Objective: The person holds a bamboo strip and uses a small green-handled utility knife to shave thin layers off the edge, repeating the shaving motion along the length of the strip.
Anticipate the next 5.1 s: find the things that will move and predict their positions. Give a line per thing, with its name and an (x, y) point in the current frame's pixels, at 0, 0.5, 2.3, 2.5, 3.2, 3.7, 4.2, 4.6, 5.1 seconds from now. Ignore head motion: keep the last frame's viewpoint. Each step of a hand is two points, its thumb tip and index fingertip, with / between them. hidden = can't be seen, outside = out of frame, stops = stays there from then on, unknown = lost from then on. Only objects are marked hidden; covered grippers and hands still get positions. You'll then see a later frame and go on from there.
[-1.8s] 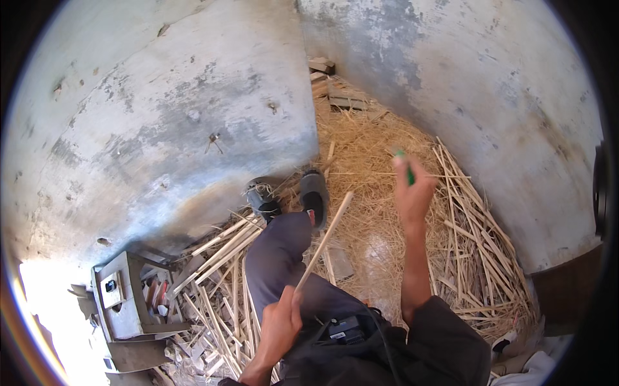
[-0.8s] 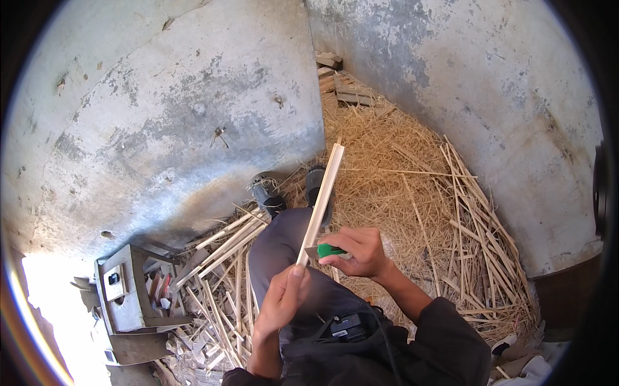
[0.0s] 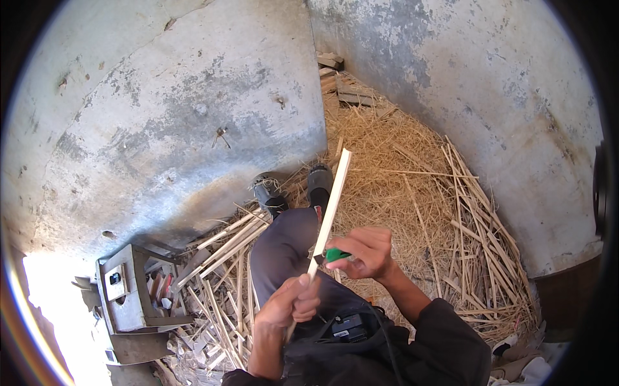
green-handled utility knife: (335, 255) (358, 214) (426, 180) (402, 194) (334, 249) (337, 245) (339, 241) (338, 240) (400, 171)
thin pale bamboo strip: (325, 230) (325, 245) (338, 248) (334, 219) (341, 188) (336, 188) (333, 195) (330, 200) (340, 236)
left hand: (304, 274)/(297, 298) (302, 280)/(297, 305) (304, 286)/(312, 277) (297, 273)/(308, 267) (305, 264)/(313, 259) (307, 267)/(315, 265) (306, 270)/(315, 270) (302, 275)/(310, 276) (303, 300)/(310, 300)
right hand: (323, 265)/(332, 244) (346, 223)/(356, 207) (419, 163)/(404, 164) (413, 189)/(394, 167) (325, 260)/(331, 240) (326, 255)/(336, 236) (329, 251)/(338, 234) (328, 248)/(338, 233) (388, 165)/(389, 164)

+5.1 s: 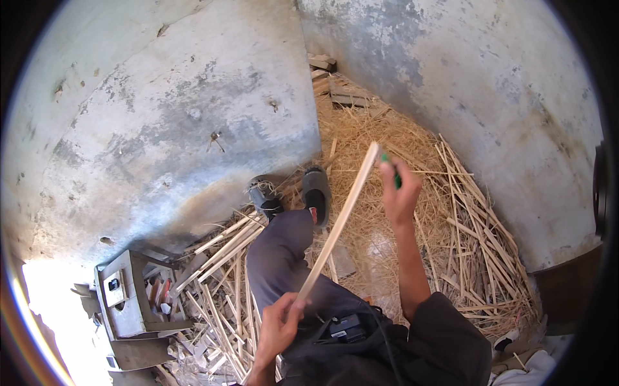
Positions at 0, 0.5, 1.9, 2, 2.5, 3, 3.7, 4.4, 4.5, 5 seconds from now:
green-handled utility knife: (392, 170) (354, 222) (330, 257) (331, 258) (331, 254) (375, 191) (380, 188) (384, 255) (381, 256) (388, 247)
thin pale bamboo strip: (334, 236) (319, 204) (332, 192) (332, 194) (331, 201) (332, 233) (245, 253) (219, 272) (225, 270) (255, 237)
left hand: (300, 301)/(307, 301) (294, 281)/(299, 295) (304, 278)/(313, 286) (304, 280)/(311, 287) (304, 282)/(305, 291) (302, 298)/(300, 312) (249, 298)/(258, 304) (222, 295)/(227, 294) (227, 289)/(229, 286) (274, 228)/(274, 219)
right hand: (379, 165)/(380, 164) (347, 225)/(344, 214) (319, 266)/(328, 246) (319, 267)/(329, 246) (322, 259)/(331, 244) (363, 190)/(368, 186) (371, 192)/(378, 181) (377, 252)/(374, 241) (372, 254)/(372, 241) (381, 237)/(379, 230)

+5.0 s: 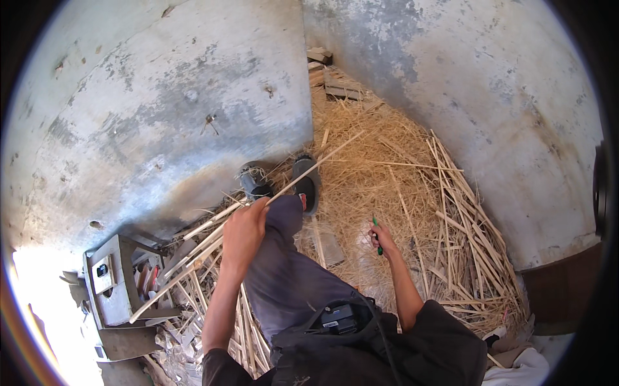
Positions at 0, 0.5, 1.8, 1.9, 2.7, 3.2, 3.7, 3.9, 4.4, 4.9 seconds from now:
green-handled utility knife: (377, 236) (371, 208) (356, 191) (353, 178) (357, 212) (358, 234) (364, 247) (368, 250) (379, 255) (370, 260)
thin pale bamboo strip: (247, 217) (237, 214) (221, 237) (214, 236) (242, 324) (237, 313) (237, 313) (237, 313) hidden hidden
left hand: (265, 209)/(266, 200) (297, 216)/(298, 208) (217, 252)/(201, 238) (202, 256)/(186, 249) (259, 355)/(253, 355) (288, 357)/(277, 354) (275, 334)/(257, 333) (262, 313)/(241, 313) (261, 309)/(236, 308) (258, 309)/(251, 311)
right hand: (370, 226)/(368, 219) (363, 207)/(368, 194) (343, 199)/(343, 191) (338, 183)/(339, 171) (350, 216)/(347, 212) (353, 239)/(351, 234) (359, 254)/(359, 250) (363, 255)/(363, 251) (373, 259)/(375, 257) (365, 263)/(369, 261)

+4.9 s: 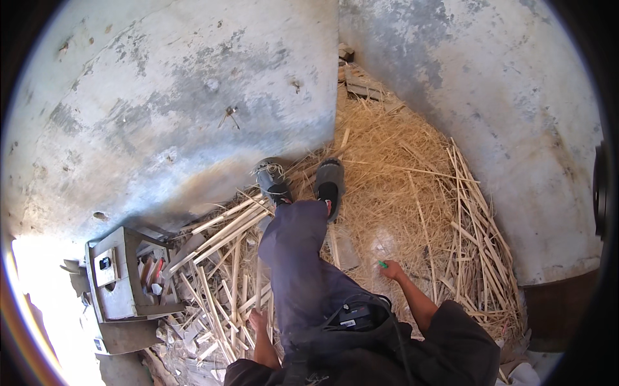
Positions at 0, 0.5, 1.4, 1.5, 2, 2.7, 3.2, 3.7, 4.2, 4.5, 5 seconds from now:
green-handled utility knife: (382, 265) (377, 261) (372, 251) (372, 249) (376, 204) (424, 176) (430, 171) (433, 172) (424, 184) (406, 197) (398, 204)
wide bamboo strip with node: (258, 294) (231, 249) (258, 198) (253, 191) (311, 191) (374, 215) (358, 210) (360, 212) (372, 202) (390, 184) (382, 173)
left hand: (265, 309)/(258, 311) (232, 270)/(229, 269) (250, 257)/(255, 268) (244, 257)/(254, 268) (294, 247)/(300, 257) (265, 286)/(245, 250) (285, 288)/(267, 275) (288, 287)/(266, 278) (279, 300)/(262, 275) (333, 292)/(308, 246) (306, 269)/(318, 266)
right hand: (377, 268)/(381, 266) (374, 267)/(372, 263) (368, 255)/(366, 251) (366, 252)/(364, 248) (367, 193)/(348, 187) (437, 156)/(414, 157) (444, 148)/(423, 133) (440, 151)/(422, 134) (405, 177)/(394, 168) (378, 197)/(371, 187) (372, 207)/(361, 200)

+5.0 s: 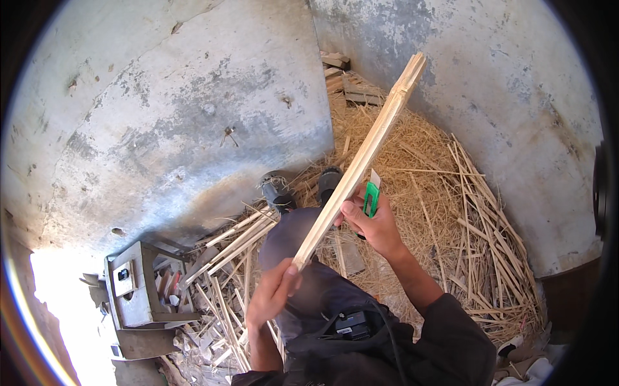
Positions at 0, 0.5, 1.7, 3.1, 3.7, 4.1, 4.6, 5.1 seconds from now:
green-handled utility knife: (370, 201) (378, 202) (388, 199) (415, 171) (421, 172) (434, 169) (431, 169) (435, 164)
wide bamboo strip with node: (356, 174) (132, 263) (309, 222) (343, 206) (338, 207) stops
left hand: (294, 267)/(308, 266) (140, 262)/(145, 253) (202, 266)/(219, 245) (251, 293)/(250, 284) (248, 291)/(242, 272) stops
right hand: (343, 206)/(336, 200) (354, 203)/(345, 198) (377, 184)/(356, 185) (413, 151)/(395, 142) (416, 152)/(409, 147) (431, 143)/(427, 148) (434, 142)/(429, 145) (436, 137)/(430, 140)

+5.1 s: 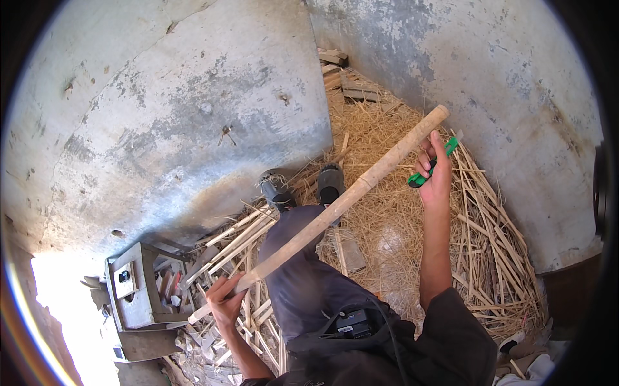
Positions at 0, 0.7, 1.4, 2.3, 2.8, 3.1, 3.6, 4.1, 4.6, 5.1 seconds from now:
green-handled utility knife: (435, 160) (437, 159) (434, 167) (411, 214) (420, 177) (384, 193) (356, 214) (394, 186) (438, 151) (434, 155)
wide bamboo strip with node: (337, 207) (334, 199) (326, 187) (173, 179) (98, 243) (137, 289) (221, 248) (286, 234) (330, 212) (336, 185)
left hand: (245, 289)/(239, 271) (256, 285)/(246, 269) (267, 278)/(261, 269) (209, 264)/(223, 260) (164, 266)/(180, 267) (145, 288)/(162, 274) (200, 269)/(219, 249) (310, 241)/(283, 207) (250, 281)/(218, 258) (257, 274)/(240, 275)
right hand: (436, 133)/(430, 136) (437, 135)/(432, 133) (423, 148)/(423, 145) (387, 207)/(391, 203) (404, 178)/(406, 155) (369, 194)/(366, 177) (345, 201)/(329, 193) (396, 165)/(376, 166) (444, 128)/(427, 128) (446, 132)/(424, 125)

